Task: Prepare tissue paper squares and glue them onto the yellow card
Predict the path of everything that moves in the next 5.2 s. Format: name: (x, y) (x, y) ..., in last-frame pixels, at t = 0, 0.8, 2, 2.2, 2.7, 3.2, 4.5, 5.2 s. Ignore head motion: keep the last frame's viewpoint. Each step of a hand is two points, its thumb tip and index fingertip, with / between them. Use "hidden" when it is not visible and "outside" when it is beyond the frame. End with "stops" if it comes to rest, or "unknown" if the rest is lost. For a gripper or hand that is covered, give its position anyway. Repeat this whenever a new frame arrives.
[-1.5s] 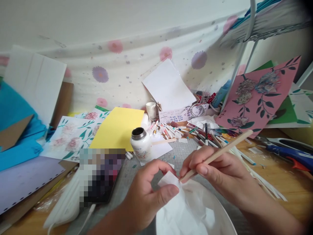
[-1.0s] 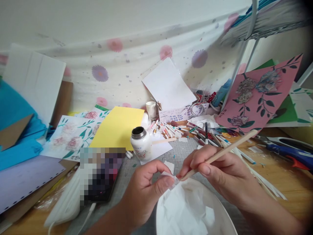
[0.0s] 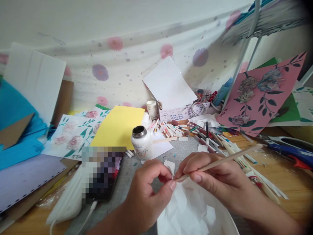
wooden craft stick: (216, 164) (224, 141) (206, 168) (209, 174) (198, 159) (218, 153) (212, 164) (227, 168)
small stack of white tissue squares: (170, 166) (170, 166) (169, 168) (171, 166) (159, 155) (153, 163) (152, 171) (148, 168)
white tissue square: (173, 181) (182, 177) hidden hidden hidden hidden hidden hidden
left hand: (172, 179)/(170, 188) (168, 179)/(162, 185) (168, 174)/(172, 163) (170, 173)/(175, 163) (161, 150)/(165, 151) (160, 159)/(159, 153) (171, 169)/(164, 172) (167, 169)/(163, 170)
right hand: (190, 177)/(181, 181) (210, 147)/(207, 152) (194, 186)/(198, 193) (195, 193)/(195, 203) (184, 169)/(185, 176) (198, 162)/(193, 166) (193, 170)/(183, 169) (196, 176)/(188, 171)

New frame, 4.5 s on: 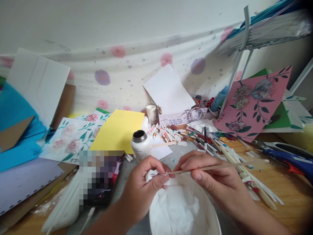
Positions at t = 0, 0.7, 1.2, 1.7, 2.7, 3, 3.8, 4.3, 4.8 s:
wooden craft stick: (209, 168) (222, 172) (225, 173) (225, 173) (229, 172) (228, 185) (227, 187) (229, 187) (230, 170)
small stack of white tissue squares: (153, 176) (150, 172) (150, 173) (150, 174) (137, 165) (148, 181) (149, 180) (150, 179) (148, 176)
white tissue square: hidden (164, 182) (164, 185) (165, 186) (167, 181) (168, 178) (168, 178) (169, 178) (168, 174)
left hand: (171, 173)/(164, 176) (167, 173)/(163, 175) (168, 174)/(163, 177) (169, 176)/(163, 178) (150, 158)/(152, 162) (167, 180)/(164, 183) (165, 177)/(163, 185) (166, 177)/(165, 185) (163, 176)/(160, 181)
right hand: (192, 174)/(183, 172) (195, 179)/(187, 175) (196, 180)/(188, 177) (196, 181)/(187, 180) (195, 177)/(185, 183) (187, 184)/(179, 188) (186, 185)/(176, 189) (189, 186)/(178, 189) (195, 174)/(188, 181)

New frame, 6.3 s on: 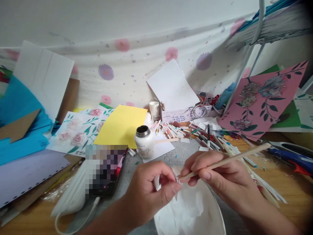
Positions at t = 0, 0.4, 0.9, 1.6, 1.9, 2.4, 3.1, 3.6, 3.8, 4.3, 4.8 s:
wooden craft stick: (224, 162) (222, 161) (225, 162) (226, 164) (230, 165) (247, 141) (226, 158) (219, 151) (222, 147) (216, 148) (219, 147)
small stack of white tissue squares: (157, 183) (157, 182) (156, 181) (155, 180) (155, 179) (147, 167) (153, 172) (111, 185) (83, 208) hidden hidden
white tissue square: (177, 182) (178, 184) (179, 183) (178, 181) (177, 177) (168, 167) (175, 174) (195, 175) (197, 169) stops
left hand: (178, 183)/(174, 189) (175, 181)/(172, 188) (174, 181)/(173, 186) (172, 177)/(171, 189) (173, 174)/(172, 184) (160, 165)/(159, 172) (169, 173)/(166, 179) (123, 174)/(133, 172) (85, 199)/(100, 188) (94, 185)/(109, 169) (107, 164)/(116, 157)
right hand: (200, 173)/(194, 184) (201, 172)/(195, 179) (201, 171)/(193, 181) (203, 175)/(192, 178) (200, 172)/(191, 176) (226, 147)/(225, 148) (210, 170)/(203, 173) (206, 157)/(203, 161) (209, 153)/(206, 154) (206, 155)/(203, 156) (207, 154)/(205, 156)

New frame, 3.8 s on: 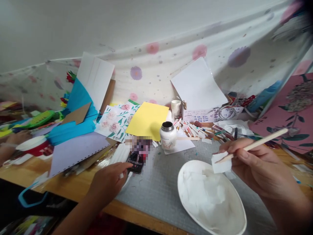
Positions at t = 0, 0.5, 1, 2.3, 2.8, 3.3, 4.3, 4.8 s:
wooden craft stick: (251, 146) (245, 147) (248, 146) (244, 144) (250, 145) (238, 152) (243, 152) (251, 151)
small stack of white tissue squares: (121, 176) hidden hidden hidden hidden (129, 212) (183, 161) (181, 162)
white tissue square: (221, 163) (217, 163) (219, 162) (218, 157) (223, 159) (211, 169) (201, 161) (202, 166)
left hand: (123, 169)/(131, 165) (128, 162)/(137, 153) (136, 148)/(142, 145) unknown
right hand: (236, 150)/(232, 151) (232, 152)/(228, 153) (234, 151)/(232, 153) (236, 146)/(233, 148) (237, 148)/(234, 150) (224, 157)/(220, 159) (224, 158)/(220, 155) (235, 155)/(229, 153)

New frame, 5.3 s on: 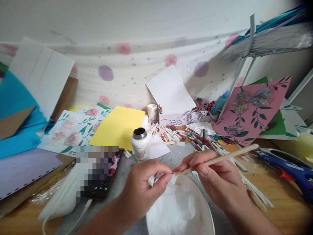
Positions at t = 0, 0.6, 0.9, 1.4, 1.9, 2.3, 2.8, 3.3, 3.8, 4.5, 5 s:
wooden craft stick: (216, 161) (217, 161) (219, 164) (222, 169) (227, 175) (227, 178) stops
small stack of white tissue squares: (152, 180) (152, 178) (151, 171) (148, 167) (146, 169) stops
white tissue square: (173, 179) (170, 183) (168, 176) (163, 171) (160, 168) stops
left hand: (168, 172)/(171, 178) (169, 173)/(171, 180) (170, 172)/(168, 174) (169, 173)/(166, 165) (168, 171)/(166, 173) (167, 167)/(164, 176) (168, 169)/(164, 178) (168, 170)/(163, 179) stops
right hand: (200, 168)/(194, 168) (198, 171)/(195, 171) (198, 171)/(192, 170) (195, 175)/(193, 173) (193, 179)/(191, 177) (190, 182)/(187, 182) (190, 181)/(187, 181) (190, 182)/(186, 182) (191, 184)/(189, 185) (189, 180)/(187, 182) (191, 181)/(188, 182)

